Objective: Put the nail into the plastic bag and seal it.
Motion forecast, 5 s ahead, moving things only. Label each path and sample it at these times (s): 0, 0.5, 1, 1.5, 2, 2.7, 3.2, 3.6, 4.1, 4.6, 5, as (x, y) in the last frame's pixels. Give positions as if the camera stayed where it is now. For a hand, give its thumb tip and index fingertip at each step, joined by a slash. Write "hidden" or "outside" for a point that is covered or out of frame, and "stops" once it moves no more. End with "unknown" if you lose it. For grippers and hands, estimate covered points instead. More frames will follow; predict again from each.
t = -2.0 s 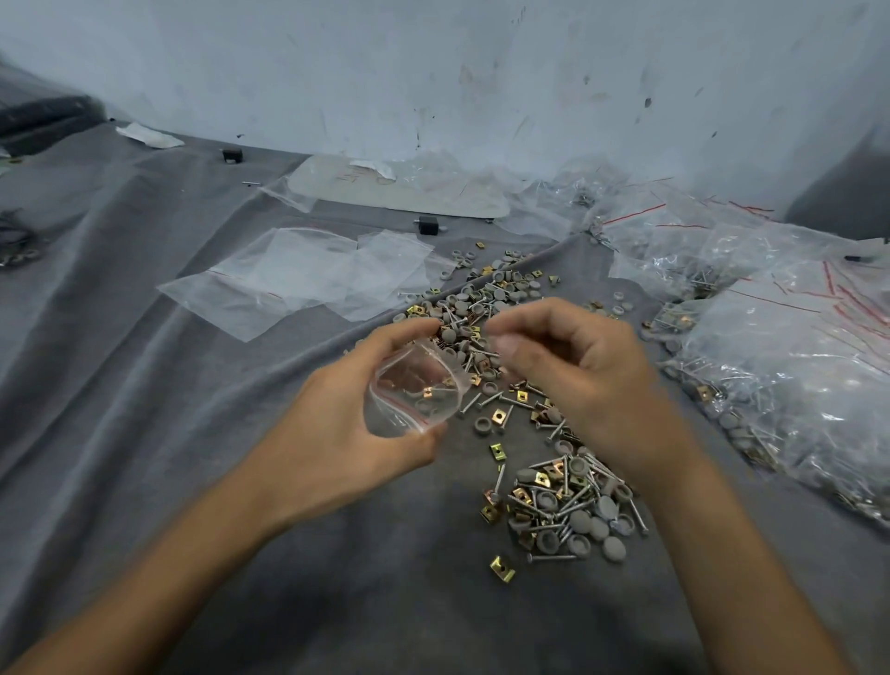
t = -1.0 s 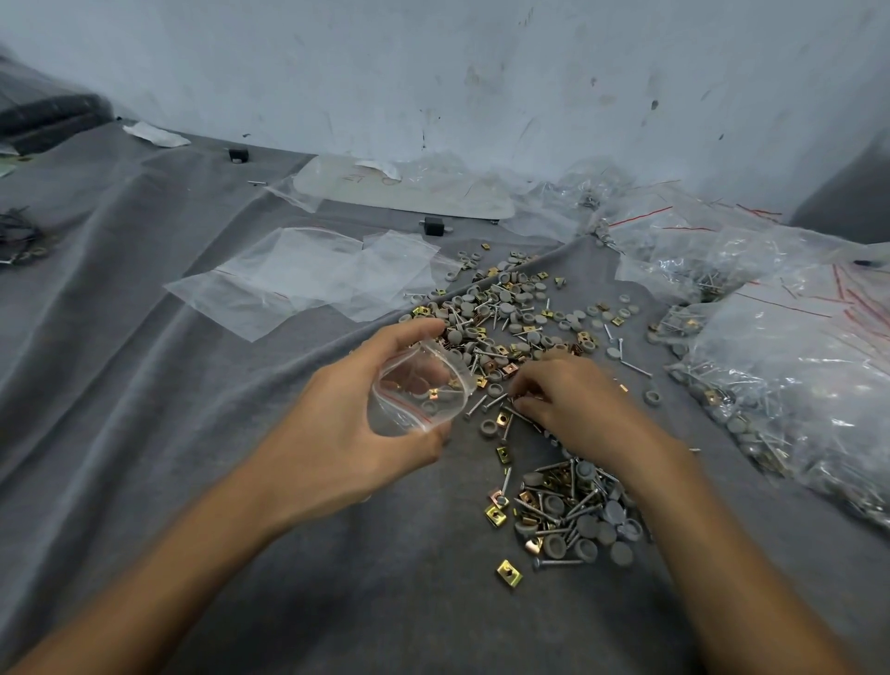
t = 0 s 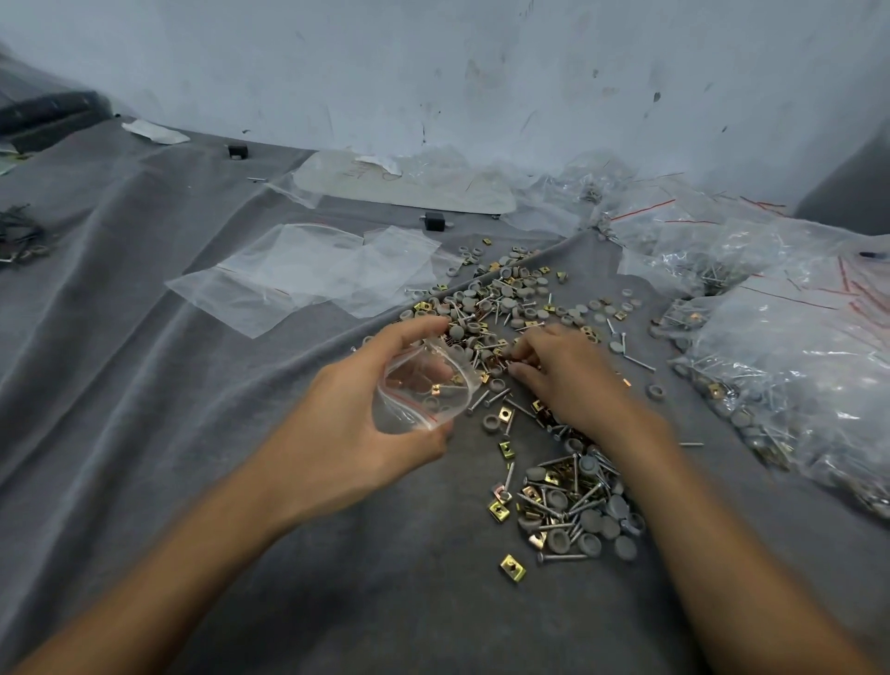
small clear zip bag: (423, 390) (425, 389) (426, 389) (421, 386) (422, 388) (426, 389) (396, 394) (437, 380) (440, 416) (449, 392) (600, 328)
brass clip nut: hidden (490, 302) (460, 330) hidden hidden hidden hidden hidden hidden hidden hidden
left hand: (450, 431)/(458, 322) (451, 429)/(454, 318) (445, 429)/(452, 319) (448, 426)/(452, 319) (449, 430)/(451, 322) (446, 430)/(453, 313) (421, 381)/(399, 303) (401, 337)/(408, 324) (436, 355)/(441, 352) (415, 335)/(413, 336) (332, 305)/(341, 302)
right hand: (510, 366)/(510, 357) (504, 298)/(496, 321) (476, 329)/(464, 342) (497, 351)/(493, 354) (492, 367)/(493, 372) (493, 301)/(485, 330) (443, 387)/(440, 385) (463, 345)/(470, 341) (446, 360)/(452, 358) (525, 343)/(529, 349) (691, 274)/(697, 279)

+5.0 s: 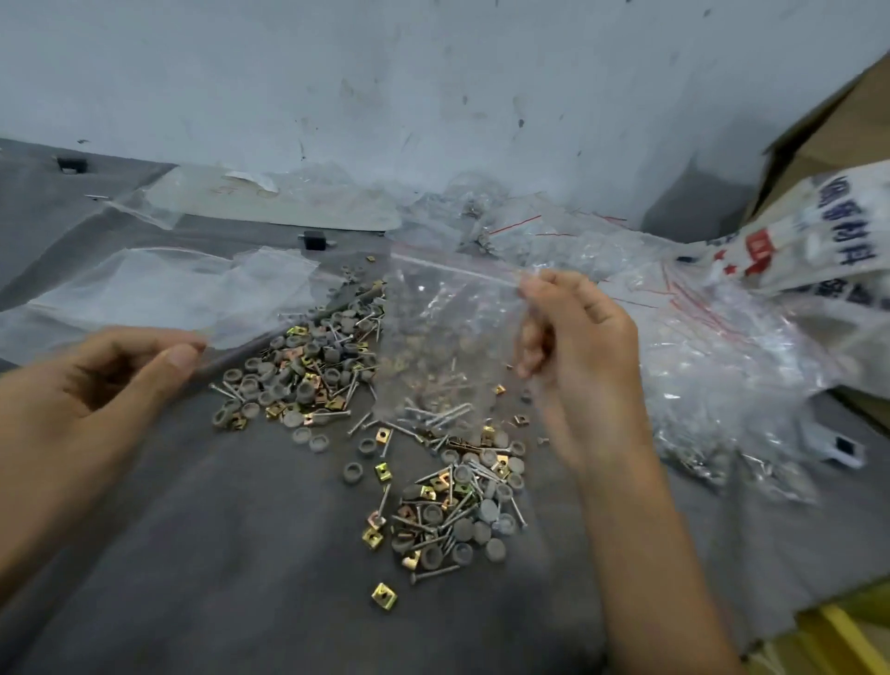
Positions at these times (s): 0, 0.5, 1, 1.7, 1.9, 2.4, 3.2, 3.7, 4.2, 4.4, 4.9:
clear zip bag with red strip: hidden hidden hidden (195, 355) (187, 423) (241, 495) (270, 485) (253, 576) (271, 505) (269, 457) (304, 429)
left hand: (163, 343)/(182, 336) (175, 327)/(179, 319) (176, 304)/(184, 313) (51, 192)/(70, 232) (58, 296)/(45, 299) outside/(227, 463) (251, 504)/(242, 512) outside/(292, 428) (319, 599)/(326, 430) (309, 537)/(305, 385) (339, 479)/(330, 361)
right hand: (518, 290)/(519, 295) (545, 330)/(535, 326) (392, 381)/(377, 375) (298, 391)/(257, 395) (302, 411)/(273, 420) (202, 493)/(262, 506) (249, 486)/(305, 461) (285, 531)/(256, 553) (283, 484)/(270, 476) (443, 409)/(439, 395) (448, 405)/(445, 391)

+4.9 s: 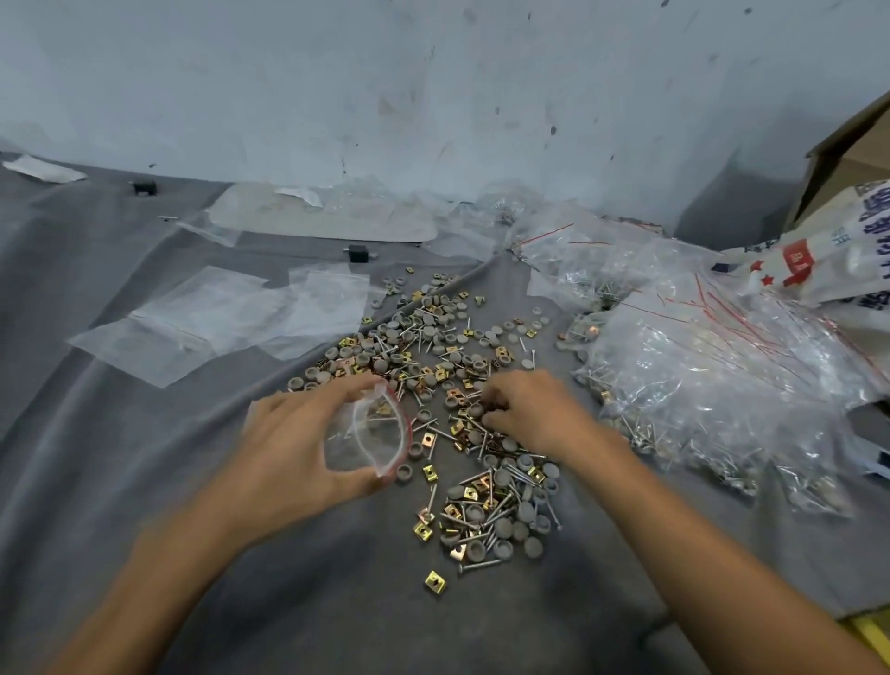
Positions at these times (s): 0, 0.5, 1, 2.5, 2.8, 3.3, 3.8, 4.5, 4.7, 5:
clear zip bag with red strip: (364, 436) (346, 439) (342, 431) (344, 424) stops
left hand: (395, 480)/(384, 375) (369, 489)/(370, 374) (378, 480)/(371, 367) (372, 477)/(358, 355) (367, 474)/(349, 353) stops
right hand: (485, 413)/(483, 400) (499, 372)/(494, 379) (360, 400)/(349, 405) (430, 369)/(422, 368) (425, 371)/(417, 371) (422, 362)/(412, 366) (415, 408)/(436, 412) (398, 454)/(397, 446) (396, 483)/(400, 464) (395, 394)/(407, 387)

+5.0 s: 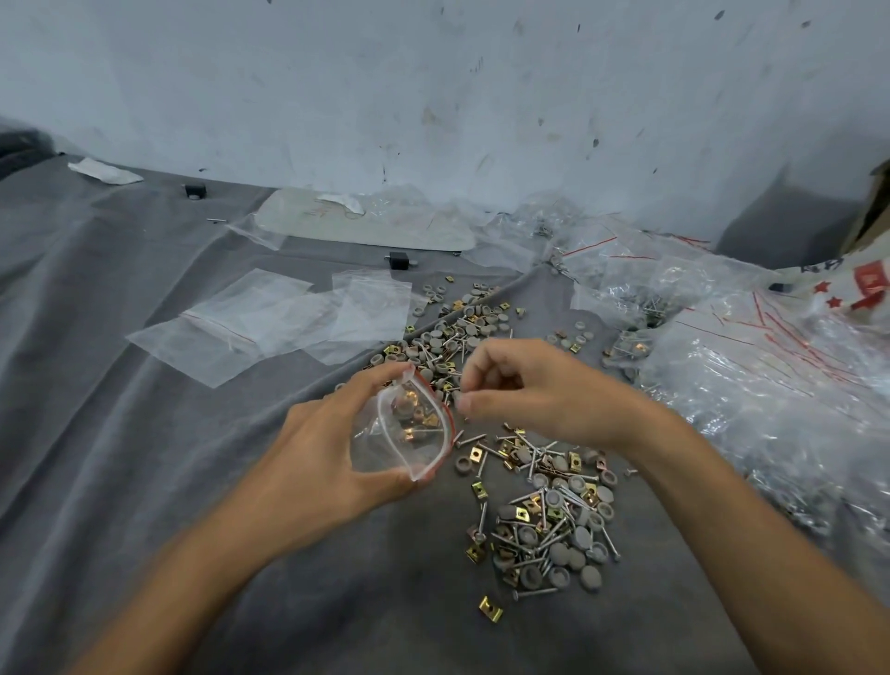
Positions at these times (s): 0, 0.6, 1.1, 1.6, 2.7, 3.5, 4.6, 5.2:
clear zip bag with red strip: (402, 429) (316, 389) (322, 390) (365, 412) (368, 412) (365, 409) stops
left hand: (431, 486)/(413, 358) (365, 414)/(334, 311) (381, 411)/(339, 312) (410, 452)/(393, 355) stops
right hand: (456, 406)/(467, 399) (492, 378)/(485, 374) (470, 393)/(479, 393) (460, 333)/(460, 324) (460, 339)/(455, 335) (469, 400)/(477, 401) (422, 422)/(439, 420) (399, 331)/(390, 321)

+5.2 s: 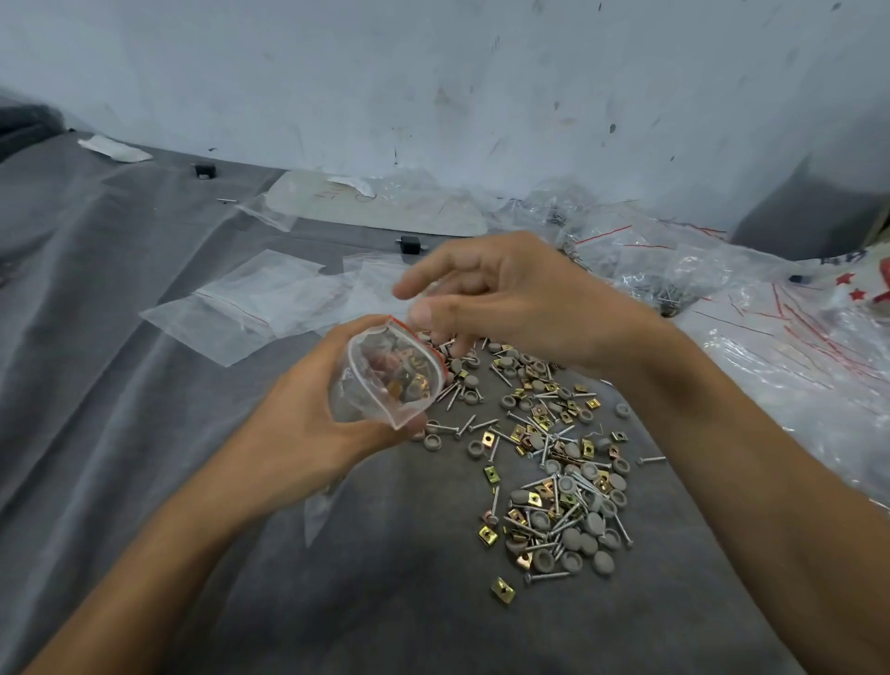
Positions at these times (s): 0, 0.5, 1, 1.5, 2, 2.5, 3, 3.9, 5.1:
clear zip bag with red strip: (380, 387) (372, 382) (309, 372) (263, 339) (354, 369) (390, 397) stops
left hand: (429, 429)/(411, 330) (423, 419)/(402, 326) (316, 311)/(337, 284) (240, 269)/(293, 266) (407, 388)/(374, 302) (438, 421)/(417, 331) (435, 424)/(414, 324) (437, 422)/(413, 326) (439, 435)/(413, 325)
right hand: (419, 309)/(409, 299) (445, 390)/(446, 367) (469, 396)/(463, 385) (460, 417)/(452, 402) (479, 427)/(494, 421) (415, 328)/(412, 332) (518, 468)/(500, 453) (539, 478)/(545, 468) (485, 318)/(483, 327)

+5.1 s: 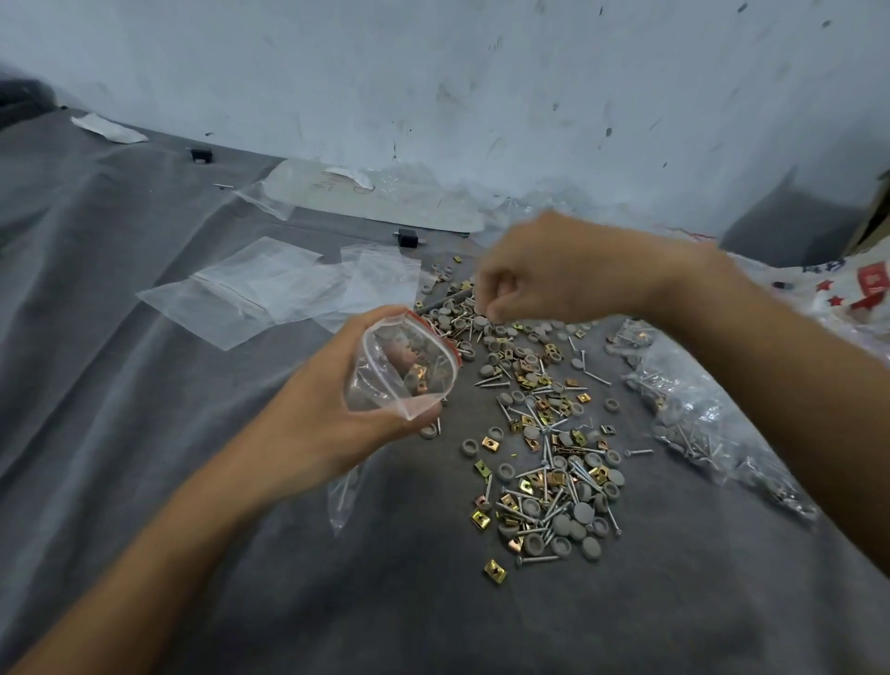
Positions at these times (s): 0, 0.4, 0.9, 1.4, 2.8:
left hand: (441, 417)/(417, 311) (440, 414)/(422, 314) (439, 414)/(422, 315) (442, 416)/(423, 317) (357, 319)/(363, 330)
right hand: (486, 308)/(483, 317) (544, 388)/(537, 381) (546, 373)/(558, 371) (447, 323)/(443, 327) (416, 354)/(414, 303)

